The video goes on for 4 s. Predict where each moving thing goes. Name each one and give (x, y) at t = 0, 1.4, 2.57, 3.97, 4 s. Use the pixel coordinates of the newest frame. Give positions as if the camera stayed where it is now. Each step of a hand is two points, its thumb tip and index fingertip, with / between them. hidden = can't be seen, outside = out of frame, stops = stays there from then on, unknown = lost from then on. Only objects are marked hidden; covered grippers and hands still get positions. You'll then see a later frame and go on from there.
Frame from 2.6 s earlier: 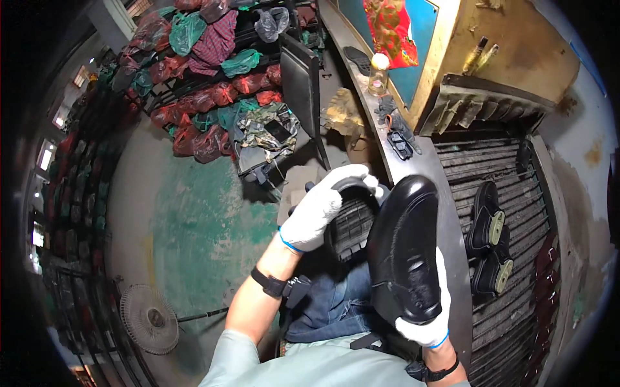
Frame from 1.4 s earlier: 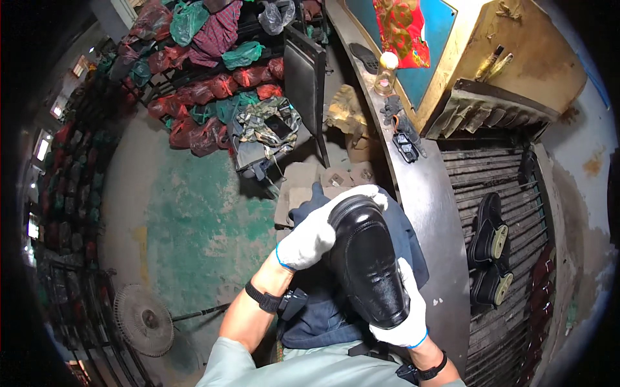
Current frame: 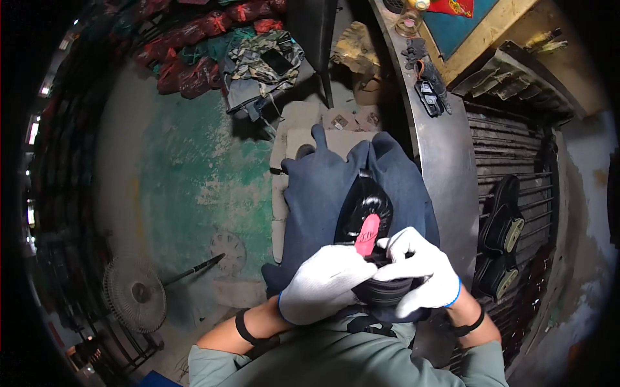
black leather shoe upper on a last: (365, 224) (366, 305) (351, 272) (504, 190) (504, 190)
black rubber sole: (383, 284) (347, 344) (381, 270) (492, 187) (492, 187)
left hand: (363, 296)/(373, 268) (365, 316)/(324, 262) (322, 214)/(369, 219) (405, 231)/(410, 211) (403, 230)/(406, 209)
right hand: (391, 318)/(380, 276) (413, 302)/(407, 259) (386, 232)/(376, 210) (509, 195)/(516, 181) (508, 192)/(515, 177)

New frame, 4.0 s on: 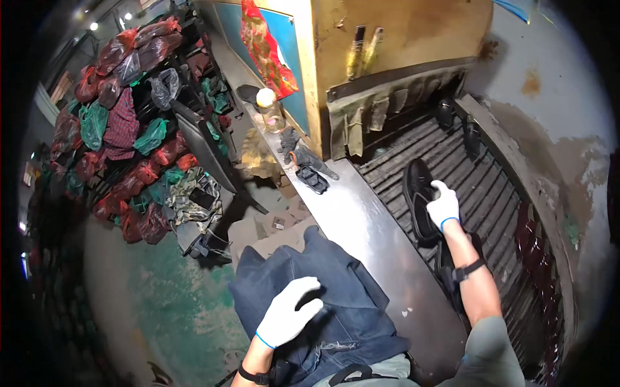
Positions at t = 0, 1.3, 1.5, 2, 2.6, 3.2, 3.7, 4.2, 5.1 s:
black leather shoe upper on a last: (421, 201) hidden hidden hidden (426, 224) stops
black rubber sole: (409, 207) hidden hidden hidden (410, 233) stops
black leather shoe upper on a last: hidden hidden hidden (413, 213) (350, 299) (312, 327) (314, 327) (320, 311) (290, 315)
black rubber sole: hidden hidden hidden (304, 323) (298, 349) (249, 300) (246, 298) (257, 301) (224, 289)
left hand: (317, 305)/(314, 288) (405, 142)/(401, 139) (389, 221)/(383, 213) (290, 296)/(259, 278) (266, 317)/(274, 286) (238, 316)/(267, 264) (236, 323)/(267, 264) (229, 280)/(254, 246) (203, 314)/(252, 255)
right hand: (425, 200)/(425, 183) (359, 146)/(363, 145) (362, 145)/(362, 145) (434, 223)/(404, 208) (355, 362)/(377, 292) (334, 380)/(343, 319) (333, 383)/(341, 320) (338, 377)/(345, 302) (310, 359)/(311, 309)

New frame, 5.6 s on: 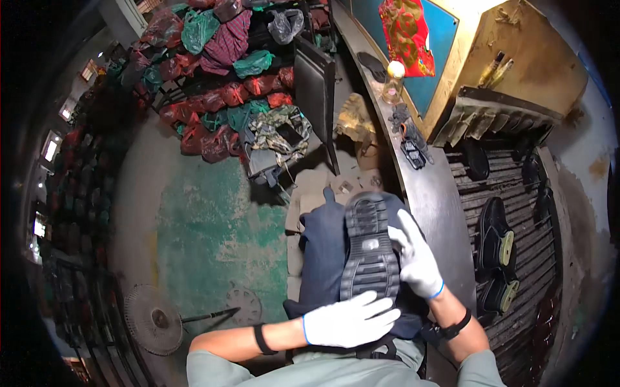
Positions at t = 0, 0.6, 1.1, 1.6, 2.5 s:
black leather shoe upper on a last: (375, 261) (374, 265) (370, 243) (372, 229) (393, 296)
black rubber sole: (370, 252) (390, 330) (378, 279) (376, 254) (366, 290)
left hand: (370, 334)/(386, 323) (372, 339)/(389, 327) (369, 287)/(367, 259) (366, 257)/(356, 242) (368, 293)/(357, 256)
right hand: (392, 271)/(397, 215) (413, 363)/(398, 345) (390, 300)/(389, 273) (389, 258)/(394, 232) (416, 301)/(389, 284)

